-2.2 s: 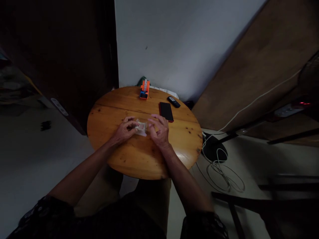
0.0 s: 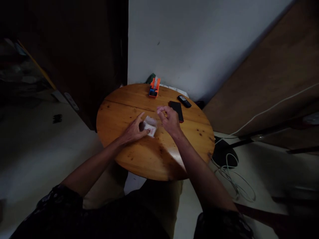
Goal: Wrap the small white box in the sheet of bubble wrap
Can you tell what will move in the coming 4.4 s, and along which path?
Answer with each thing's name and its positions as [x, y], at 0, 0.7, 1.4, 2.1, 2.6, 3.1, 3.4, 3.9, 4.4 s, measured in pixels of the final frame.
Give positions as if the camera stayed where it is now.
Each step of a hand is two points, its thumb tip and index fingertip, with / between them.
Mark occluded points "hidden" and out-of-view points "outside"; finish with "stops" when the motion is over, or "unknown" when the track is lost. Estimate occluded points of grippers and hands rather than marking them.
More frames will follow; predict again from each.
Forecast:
left hand: [149, 131]/[145, 112] [150, 130]/[151, 120] [145, 130]/[150, 116] [148, 120]/[145, 116] [143, 116]/[144, 117] [134, 116]/[135, 112] [138, 118]/[139, 114] [138, 129]/[139, 122] [149, 147]/[152, 130]
right hand: [158, 111]/[156, 113] [162, 99]/[161, 102] [152, 116]/[155, 117] [163, 117]/[164, 120] [165, 117]/[164, 116] [166, 119]/[167, 114] [167, 114]/[165, 113] [160, 132]/[155, 137] [152, 136]/[150, 123]

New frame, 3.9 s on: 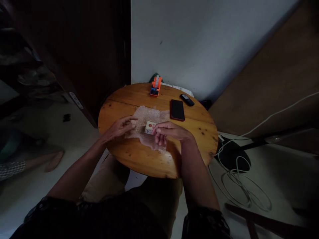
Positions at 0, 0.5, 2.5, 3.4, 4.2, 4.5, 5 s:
small white box: [151, 127] [151, 127] [192, 130] [192, 130] [190, 132] [190, 132] [159, 114]
left hand: [136, 126]/[138, 120] [147, 144]/[151, 127] [149, 152]/[154, 131] [162, 137]/[164, 117] [161, 147]/[164, 132] [162, 147]/[165, 132] [164, 148]/[167, 134]
right hand: [156, 128]/[154, 134] [151, 134]/[150, 121] [162, 142]/[158, 128] [158, 136]/[157, 124] [185, 135]/[189, 127] [186, 135]/[189, 130] [158, 115]/[158, 113]

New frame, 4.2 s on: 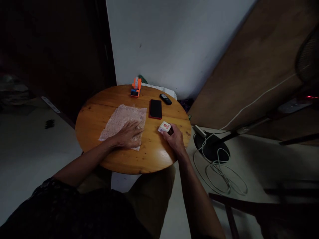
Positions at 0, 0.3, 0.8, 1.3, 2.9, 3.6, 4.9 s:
small white box: [164, 128] [164, 128] [130, 113] [131, 114] [126, 122] stops
sheet of bubble wrap: [125, 125] [125, 125] [123, 124] [128, 126] hidden [129, 117] [128, 117]
left hand: [140, 144]/[143, 130] [140, 144]/[144, 130] [142, 144]/[145, 131] [128, 127]/[132, 122] unknown
right hand: [162, 131]/[166, 124] [162, 131]/[166, 126] [132, 113]/[134, 112] [132, 116]/[136, 112] [128, 129]/[127, 118] [130, 120]/[132, 116] [127, 123]/[126, 123]

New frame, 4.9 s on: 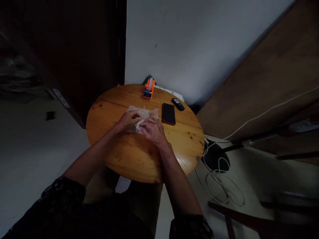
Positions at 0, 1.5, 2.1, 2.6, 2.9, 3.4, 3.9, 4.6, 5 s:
left hand: [140, 117]/[139, 119] [138, 119]/[136, 118] [142, 127]/[142, 125] [142, 127]/[144, 125] [143, 127]/[144, 126] [143, 127]/[143, 115] [140, 127]/[143, 119] [141, 127]/[145, 112] [142, 127]/[145, 111]
right hand: [141, 127]/[139, 126] [137, 128]/[137, 124] [156, 121]/[157, 118] [151, 125]/[153, 118] [145, 121]/[149, 113] [143, 127]/[143, 114] [147, 125]/[148, 113] [147, 122]/[147, 112] [147, 122]/[146, 111]

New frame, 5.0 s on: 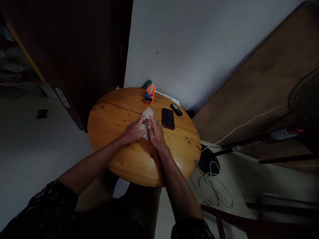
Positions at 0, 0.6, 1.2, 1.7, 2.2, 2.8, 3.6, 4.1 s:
sheet of bubble wrap: [147, 123] [146, 124] [146, 123] [145, 122] [144, 126] [143, 129] [142, 130] [140, 129]
left hand: [144, 130]/[147, 116] [143, 131]/[146, 117] [143, 131]/[149, 127] [143, 131]/[149, 127] [141, 129]/[139, 121] [139, 135]/[144, 124] [140, 127]/[140, 129] [141, 130]/[142, 120]
right hand: [149, 126]/[148, 115] [148, 126]/[146, 116] [150, 115]/[152, 114] [143, 112]/[148, 113] [144, 121]/[149, 122] [143, 135]/[143, 132] [140, 135]/[142, 119] [143, 130]/[147, 117]

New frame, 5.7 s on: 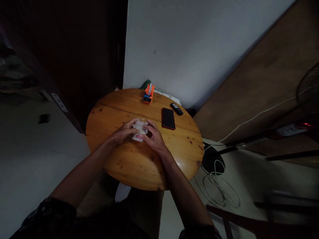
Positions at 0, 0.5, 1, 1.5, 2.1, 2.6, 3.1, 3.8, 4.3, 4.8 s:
right hand: [139, 135]/[141, 128] [143, 131]/[147, 119] [144, 131]/[146, 121] [146, 120]/[148, 117] [145, 126]/[143, 121] [144, 128]/[140, 125] [145, 128]/[142, 124] [144, 129]/[140, 130] [143, 134]/[138, 131] [147, 146]/[143, 138]

